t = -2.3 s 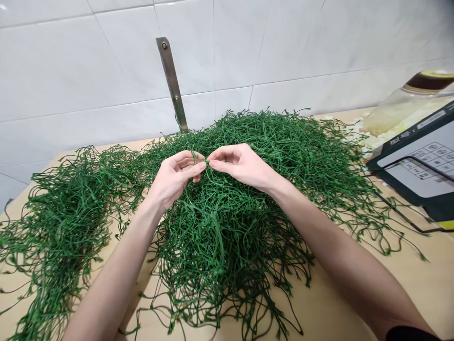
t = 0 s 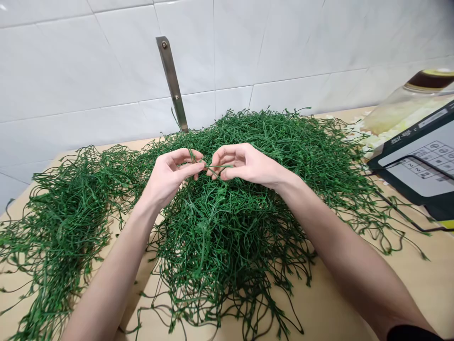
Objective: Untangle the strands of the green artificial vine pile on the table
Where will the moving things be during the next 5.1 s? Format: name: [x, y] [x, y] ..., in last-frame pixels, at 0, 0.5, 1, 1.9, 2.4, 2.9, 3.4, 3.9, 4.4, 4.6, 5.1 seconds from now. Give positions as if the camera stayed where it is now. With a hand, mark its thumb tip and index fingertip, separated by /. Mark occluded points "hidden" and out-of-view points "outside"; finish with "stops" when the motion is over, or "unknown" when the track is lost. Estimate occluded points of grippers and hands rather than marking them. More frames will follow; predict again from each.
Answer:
green artificial vine strand: [200, 165] [199, 165] [200, 167] [197, 173] [196, 175] [181, 167] [190, 166] [187, 170] [184, 162] [184, 160] [193, 163]
left hand: [210, 168]/[203, 160] [208, 171]/[206, 162] [212, 175]/[205, 166] [213, 162]/[199, 181] [216, 182]/[193, 187] [198, 147]/[199, 163] [205, 153]/[199, 166] [198, 143]/[196, 165] [204, 158]/[190, 162] [205, 160]/[190, 161] [214, 167]/[196, 164]
right hand: [221, 177]/[214, 169] [207, 175]/[202, 166] [211, 170]/[210, 174] [201, 167]/[222, 178] [198, 202]/[232, 179] [207, 147]/[206, 160] [199, 183]/[202, 181] [195, 191]/[200, 190] [210, 163]/[210, 168] [214, 160]/[215, 164] [207, 165]/[206, 171]

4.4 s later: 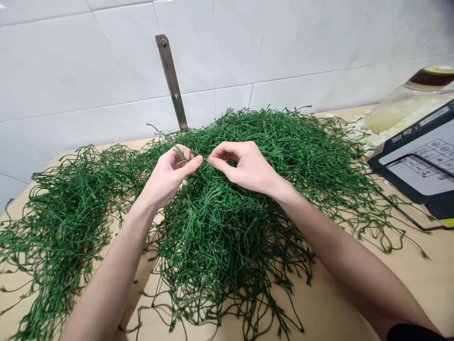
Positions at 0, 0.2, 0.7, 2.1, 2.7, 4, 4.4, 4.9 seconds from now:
green artificial vine strand: [184, 161] [184, 160] [193, 162] [199, 170] [188, 170] [170, 140] [189, 155] [197, 160]
left hand: [204, 157]/[190, 161] [205, 159]/[190, 161] [214, 166]/[196, 164] [217, 175]/[192, 184] [188, 133]/[199, 145] [193, 146]/[189, 141] [206, 165]/[205, 159] [213, 164]/[204, 161]
right hand: [210, 162]/[210, 167] [214, 159]/[215, 163] [207, 164]/[206, 170] [197, 185]/[232, 173] [211, 143]/[211, 146] [208, 151]/[206, 144] [210, 155]/[214, 162] [216, 145]/[221, 156]

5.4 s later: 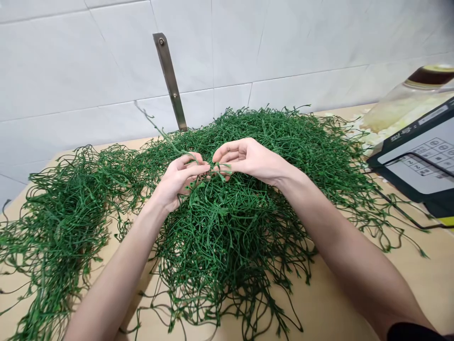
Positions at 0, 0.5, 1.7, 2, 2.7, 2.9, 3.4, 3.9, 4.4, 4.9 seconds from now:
green artificial vine strand: [197, 161] [200, 168] [199, 172] [199, 185] [198, 184] [196, 182] [191, 176] [194, 180] [195, 179] [198, 177]
left hand: [212, 167]/[203, 163] [217, 166]/[211, 171] [218, 177]/[215, 188] [216, 170]/[206, 182] [213, 160]/[206, 181] [210, 158]/[195, 176] [195, 151]/[205, 161] [205, 154]/[208, 158] [202, 149]/[207, 156] [213, 163]/[207, 167]
right hand: [214, 173]/[215, 166] [218, 177]/[211, 166] [218, 174]/[218, 185] [214, 171]/[223, 184] [194, 179]/[219, 179] [197, 172]/[229, 172] [204, 149]/[209, 164] [202, 175]/[205, 178] [196, 168]/[204, 181] [207, 169]/[211, 178]

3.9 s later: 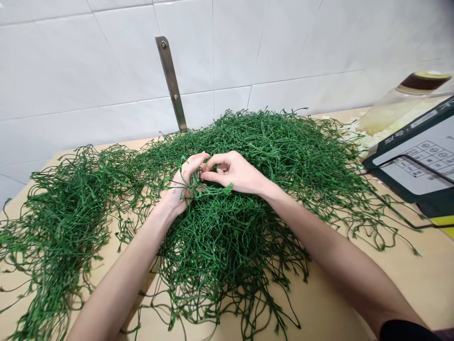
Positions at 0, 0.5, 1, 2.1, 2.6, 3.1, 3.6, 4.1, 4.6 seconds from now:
green artificial vine strand: [194, 180] [195, 179] [199, 177] [200, 176] [200, 184] [188, 179] [193, 172] [193, 174] [207, 176]
left hand: [206, 154]/[209, 158] [203, 149]/[208, 156] [214, 163]/[207, 167] [216, 165]/[204, 168] [207, 152]/[211, 184] [205, 152]/[191, 177] [204, 153]/[209, 163] [211, 160]/[207, 164] [221, 172]/[216, 169]
right hand: [202, 175]/[205, 178] [197, 168]/[205, 180] [207, 169]/[212, 178] [216, 170]/[215, 177] [201, 174]/[229, 187] [197, 170]/[232, 167] [215, 165]/[217, 137] [230, 168]/[214, 137] [211, 195]/[217, 189]

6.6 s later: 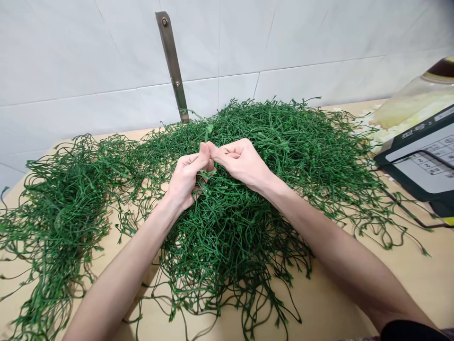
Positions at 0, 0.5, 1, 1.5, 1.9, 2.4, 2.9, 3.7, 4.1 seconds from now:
green artificial vine strand: [208, 159] [208, 166] [195, 171] [198, 165] [194, 161] [202, 157] [205, 159] [212, 146] [216, 154]
left hand: [218, 141]/[198, 176] [221, 158]/[209, 173] [189, 119]/[188, 162] [209, 140]/[213, 148] [214, 143]/[202, 157] [221, 157]/[212, 155] [227, 160]/[214, 168] [222, 150]/[215, 171] [231, 156]/[223, 174]
right hand: [195, 151]/[237, 167] [202, 170]/[236, 171] [223, 126]/[244, 157] [221, 144]/[225, 146] [217, 158]/[216, 153] [216, 163]/[217, 158] [213, 155]/[212, 156] [215, 137]/[220, 144] [230, 125]/[231, 126]

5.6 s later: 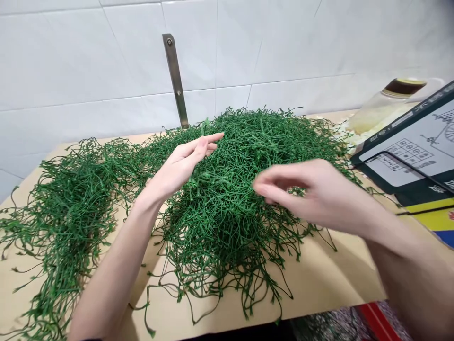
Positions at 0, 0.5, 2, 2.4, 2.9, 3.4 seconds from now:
green artificial vine strand: [203, 150] [210, 152] [212, 164] [205, 169] [207, 172] [190, 163]
left hand: [212, 139]/[225, 136] [226, 169]/[220, 155] [214, 149]/[206, 170] [202, 143]/[208, 167] [210, 156]/[201, 184] [213, 156]/[188, 176]
right hand: [242, 181]/[239, 185] [215, 156]/[213, 165] [219, 156]/[224, 170] [218, 155]/[225, 164] [203, 175]/[230, 176] [212, 169]/[244, 161]

